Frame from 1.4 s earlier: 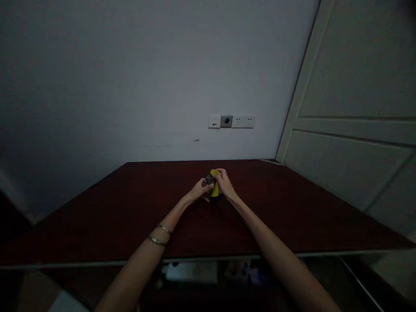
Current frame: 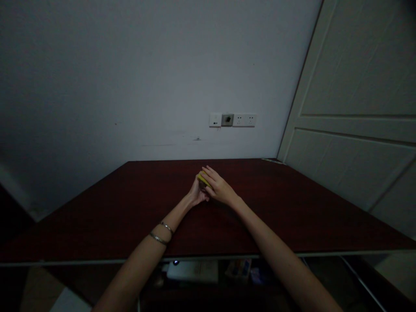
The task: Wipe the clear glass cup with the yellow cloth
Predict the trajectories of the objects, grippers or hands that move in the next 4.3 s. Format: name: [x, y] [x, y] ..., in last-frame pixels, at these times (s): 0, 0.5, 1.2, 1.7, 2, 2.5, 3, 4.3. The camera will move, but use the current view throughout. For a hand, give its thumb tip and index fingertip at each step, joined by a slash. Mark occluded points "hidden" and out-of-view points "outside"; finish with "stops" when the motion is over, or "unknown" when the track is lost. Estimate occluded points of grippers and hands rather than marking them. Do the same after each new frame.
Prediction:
left hand: [201, 173]/[212, 183] [196, 172]/[208, 177] [191, 171]/[204, 179] [193, 172]/[208, 183] [197, 173]/[210, 187] [197, 175]/[211, 188] [196, 175]/[210, 187] [193, 175]/[204, 182]
right hand: [207, 186]/[199, 174] [205, 192]/[195, 179] [212, 193]/[201, 184] [217, 184]/[209, 170] [212, 176]/[203, 166] [211, 180]/[197, 173] [215, 181]/[202, 172] [213, 200]/[200, 183]

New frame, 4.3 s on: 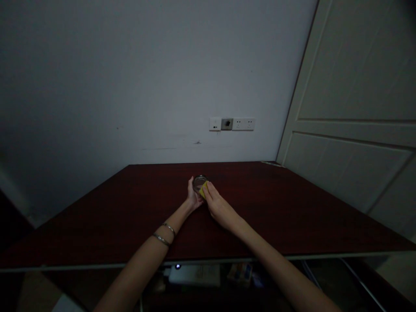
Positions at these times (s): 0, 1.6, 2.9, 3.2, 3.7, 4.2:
clear glass cup: [199, 184] [204, 182] [202, 184] [203, 185] [205, 178] [206, 182]
yellow cloth: [204, 189] [205, 184] [201, 177] [201, 179] [202, 184] [219, 173]
left hand: [194, 178]/[205, 185] [196, 176]/[207, 184] [198, 175]/[207, 186] [198, 174]/[208, 185] [198, 173]/[209, 179] [199, 172]/[214, 183]
right hand: [214, 203]/[201, 186] [202, 196]/[191, 190] [204, 183]/[198, 171] [204, 183]/[199, 173] [203, 190]/[198, 182] [218, 167]/[215, 162]

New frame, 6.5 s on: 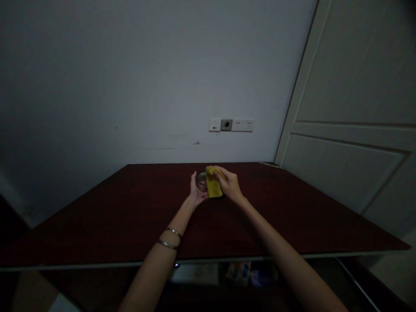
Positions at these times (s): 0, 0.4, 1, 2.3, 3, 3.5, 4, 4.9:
clear glass cup: [202, 181] [207, 183] [207, 186] [209, 184] [209, 188] hidden hidden [212, 184]
yellow cloth: [213, 182] [219, 175] [205, 178] [216, 176] [207, 180] [211, 182] [210, 187] [224, 179]
left hand: [197, 173]/[209, 180] [201, 173]/[213, 187] stops
right hand: [215, 174]/[210, 168] [219, 168]/[214, 160] [208, 183]/[203, 172] [216, 175]/[211, 170] [211, 183]/[204, 174] [207, 194]/[199, 188] [209, 200]/[201, 196] [224, 173]/[219, 168]

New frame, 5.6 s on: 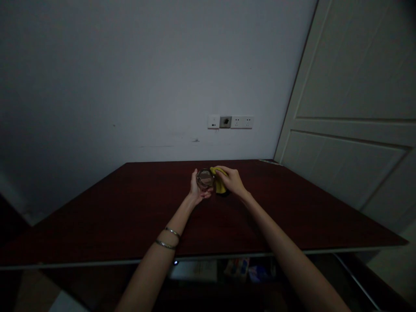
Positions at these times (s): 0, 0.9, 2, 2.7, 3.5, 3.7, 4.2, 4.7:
clear glass cup: [205, 179] [199, 177] [213, 182] [214, 183] [215, 183] [213, 181] [211, 179] [211, 178]
left hand: [196, 170]/[212, 182] [192, 168]/[205, 177] [218, 195]/[214, 174] [221, 196]/[212, 177] [219, 194]/[211, 172] [218, 191]/[212, 173] [216, 186]/[209, 173] [215, 185]/[206, 171]

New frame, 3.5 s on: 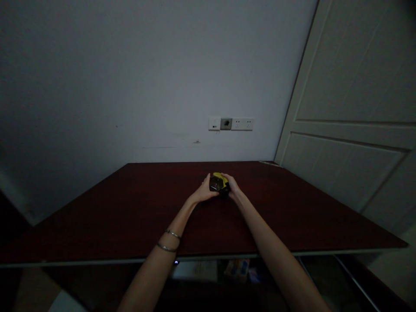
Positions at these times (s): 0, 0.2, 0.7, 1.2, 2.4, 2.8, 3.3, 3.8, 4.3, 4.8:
clear glass cup: [216, 184] [214, 182] [212, 180] [212, 179] [211, 179] [211, 180] [206, 179] [211, 179] [208, 177] [213, 178]
left hand: [220, 195]/[212, 173] [219, 192]/[213, 174] [217, 187]/[210, 174] [216, 186]/[207, 172] [217, 187]/[209, 173] [213, 188]/[210, 177] [211, 186]/[202, 173] [212, 185]/[210, 174] [212, 183]/[203, 172] [213, 182]/[212, 173]

